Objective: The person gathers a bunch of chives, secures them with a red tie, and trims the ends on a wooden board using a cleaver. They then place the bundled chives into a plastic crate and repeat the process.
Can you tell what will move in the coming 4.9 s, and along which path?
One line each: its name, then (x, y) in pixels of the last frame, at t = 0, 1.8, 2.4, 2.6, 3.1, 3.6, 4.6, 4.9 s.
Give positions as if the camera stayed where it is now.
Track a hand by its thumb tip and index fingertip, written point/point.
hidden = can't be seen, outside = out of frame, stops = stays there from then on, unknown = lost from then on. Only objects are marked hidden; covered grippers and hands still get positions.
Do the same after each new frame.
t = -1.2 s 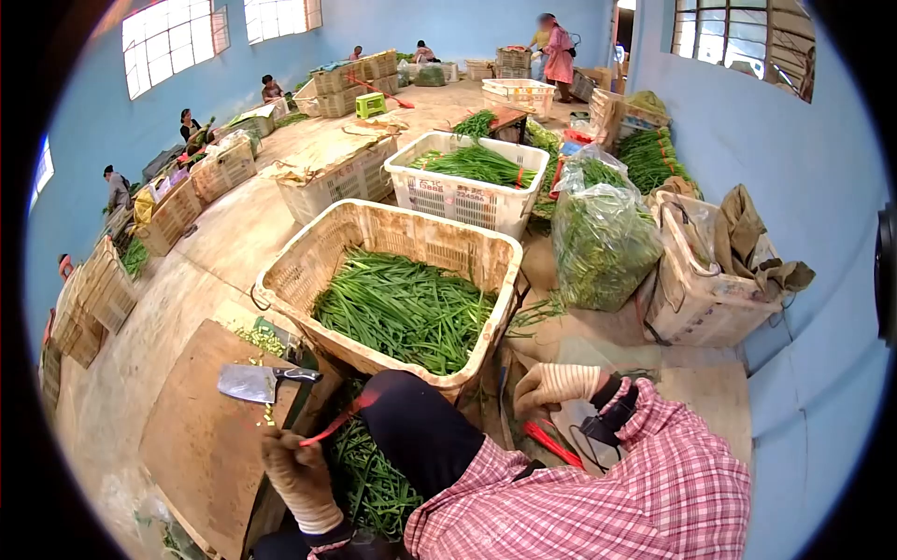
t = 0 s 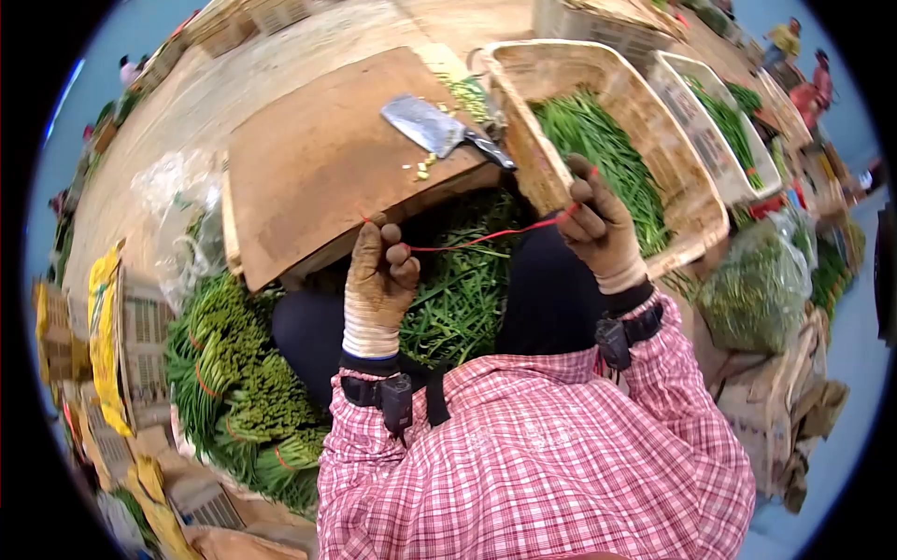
red plastic tie: (479, 241) (391, 222) (350, 185) (367, 167) (342, 176) (375, 163) (471, 187) (431, 210)
black-handled cleaver: (437, 132) (433, 131) (442, 74) (442, 120) (502, 91) (468, 87) stops
left hand: (361, 230)/(377, 216) (287, 281)/(296, 264) (271, 268)/(272, 253) (271, 252)/(272, 231) (262, 268)/(253, 241) (282, 248)/(281, 215) (294, 247)/(297, 225) (293, 245)/(297, 237)
right hand: (604, 180)/(573, 159) (470, 163)/(479, 154) (487, 85)/(487, 81) (493, 135)/(492, 121) (508, 108)/(507, 96) (443, 190)/(423, 166) (539, 153)/(533, 134) (539, 163)/(529, 159)

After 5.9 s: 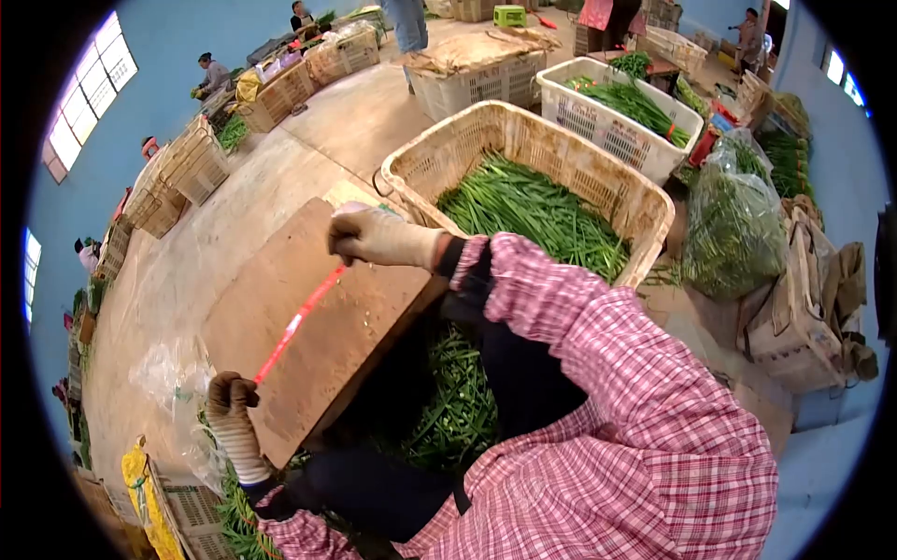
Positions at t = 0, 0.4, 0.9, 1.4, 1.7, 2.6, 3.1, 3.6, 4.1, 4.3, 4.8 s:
left hand: (238, 380)/(237, 378) (269, 362)/(263, 354) (277, 378)/(237, 353) (244, 395)/(223, 374) (279, 401)/(263, 380) (300, 411)/(284, 389) (299, 423)/(281, 402) (301, 425)/(285, 405) (418, 322)/(433, 281) (597, 296)/(600, 274) (659, 357)/(693, 315)
right hand: (342, 248)/(336, 249) (329, 278)/(325, 274) (337, 266)/(330, 237) (579, 210)/(579, 198) (608, 204)/(608, 190) (608, 265)/(607, 253) (602, 276)/(601, 264) (609, 279)/(605, 267) (612, 275)/(609, 266) (612, 277)/(608, 266) (602, 280)/(600, 271)

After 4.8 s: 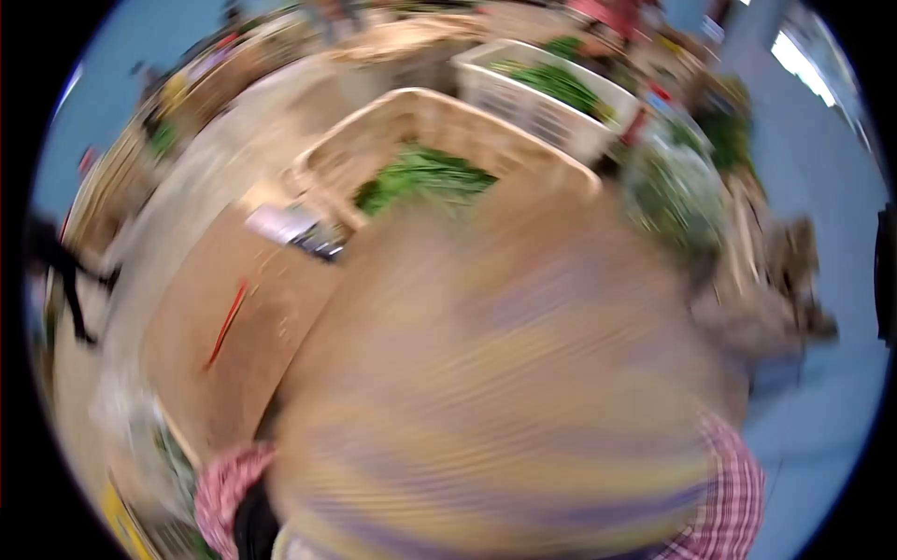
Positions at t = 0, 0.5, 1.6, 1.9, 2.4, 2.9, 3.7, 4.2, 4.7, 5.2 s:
left hand: (563, 369)/(606, 319) (381, 356)/(392, 316) (202, 377)/(184, 331) (235, 368)/(232, 341) (234, 372)/(229, 353) (222, 371)/(217, 360) (233, 359)/(230, 349) (234, 372)/(228, 355) (245, 371)/(241, 361) (245, 387)/(240, 377)
right hand: (527, 267)/(524, 258) (543, 262)/(541, 252) (526, 260)/(518, 255) (531, 200)/(532, 201) (440, 181)/(439, 182) (421, 182)/(448, 160) (401, 167)/(403, 149) (393, 165)/(399, 160) (379, 185)/(403, 161) (369, 201)/(378, 181)

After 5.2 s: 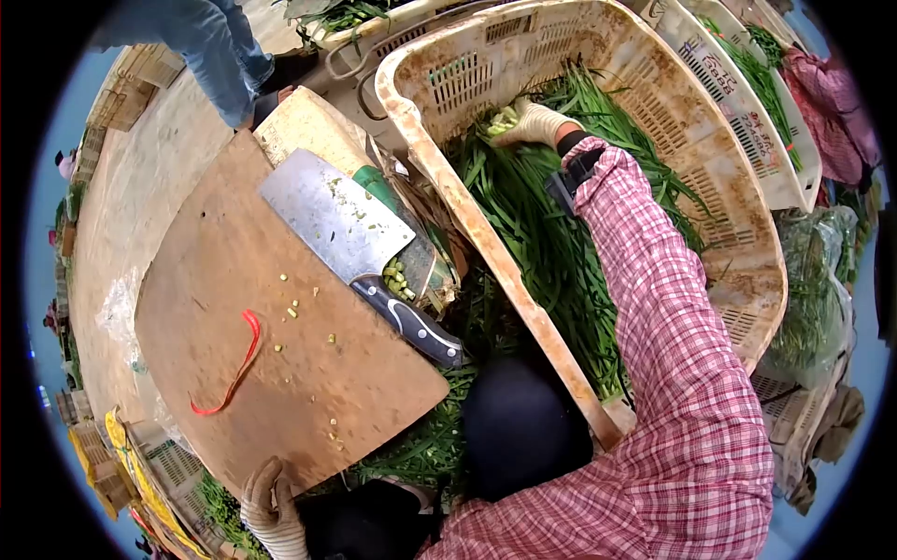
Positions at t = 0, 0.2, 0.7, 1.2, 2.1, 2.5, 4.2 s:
bunch of chives: (521, 182) (523, 203) (544, 184) (551, 230) (568, 200) (585, 202) (728, 234)
left hand: (277, 482)/(269, 466) (282, 481)/(276, 469) (285, 494)/(279, 479) (326, 482)/(337, 470) (465, 386)/(506, 351) (580, 117)/(578, 97) (540, 203)/(541, 173)
right hand: (491, 144)/(508, 109) (486, 168)/(509, 127) (534, 111)/(543, 95) (526, 131)/(539, 117) (569, 124)/(574, 91) (582, 127)/(579, 95) (751, 156)/(746, 129)

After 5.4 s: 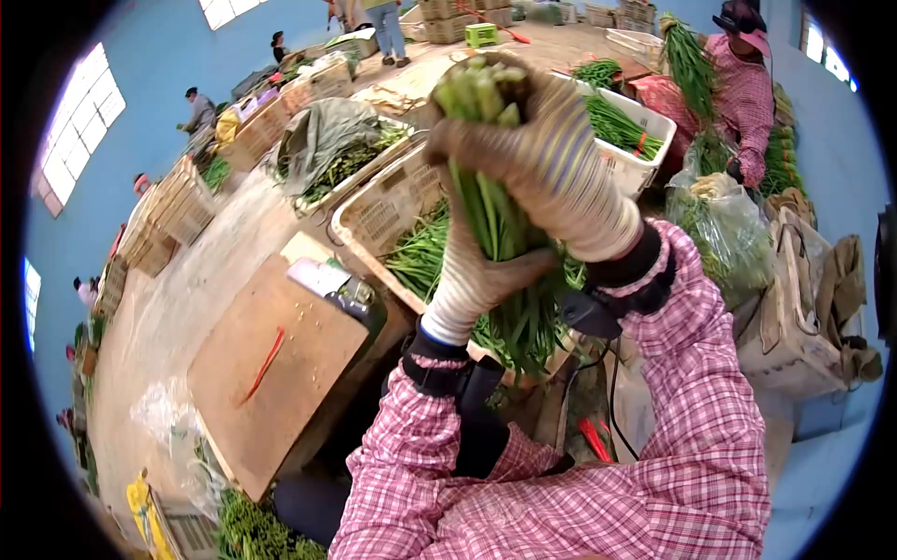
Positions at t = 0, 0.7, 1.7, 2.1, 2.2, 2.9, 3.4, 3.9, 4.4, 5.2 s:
bunch of chives: (505, 217) (480, 310) (317, 410) (321, 433) (322, 432) (359, 484) (352, 482) (359, 469) (367, 491) (336, 527)
left hand: (548, 255)/(466, 160) (488, 328)/(491, 299) (310, 475)/(280, 414) (311, 487)/(286, 440) (317, 492)/(291, 445) (365, 528)/(347, 488) (356, 525)/(339, 488) (358, 509)/(341, 476) (366, 542)/(339, 501) outside/(339, 533)
right hand: (435, 144)/(439, 103) (437, 110)/(439, 120) (427, 273)/(416, 270) (393, 311)/(384, 308) (386, 340)/(378, 335) (390, 425)/(384, 417) (377, 427)/(370, 422) (373, 421)/(379, 402) (380, 442)/(386, 411) (371, 397)/(368, 386)

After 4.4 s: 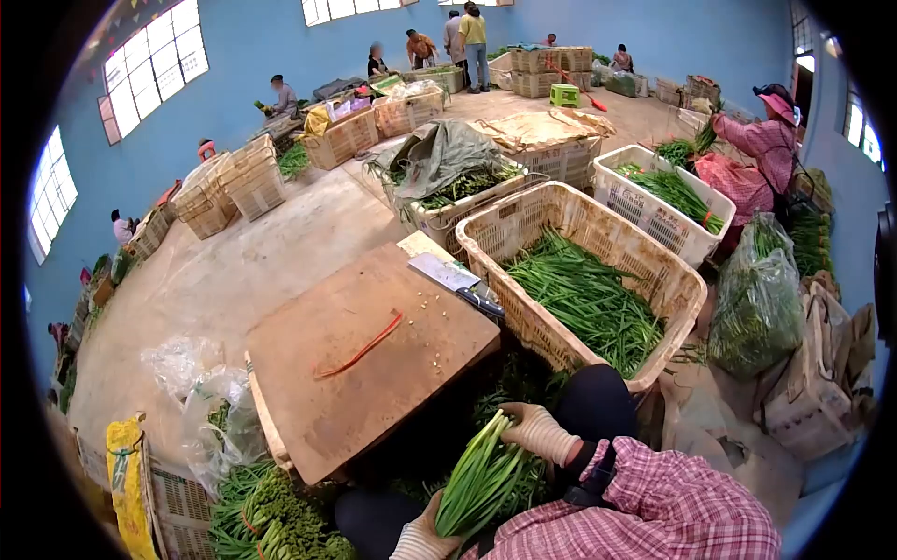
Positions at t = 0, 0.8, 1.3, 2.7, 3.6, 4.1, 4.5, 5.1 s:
bunch of chives: (479, 483) (432, 522) (416, 521) hidden (506, 444) (465, 457) (454, 476) (454, 484)
left hand: (478, 534)/(444, 493) outside/(428, 531) outside/(427, 537) unknown
right hand: (502, 434)/(502, 408) (499, 390)/(494, 381) (448, 433)/(449, 424) unknown

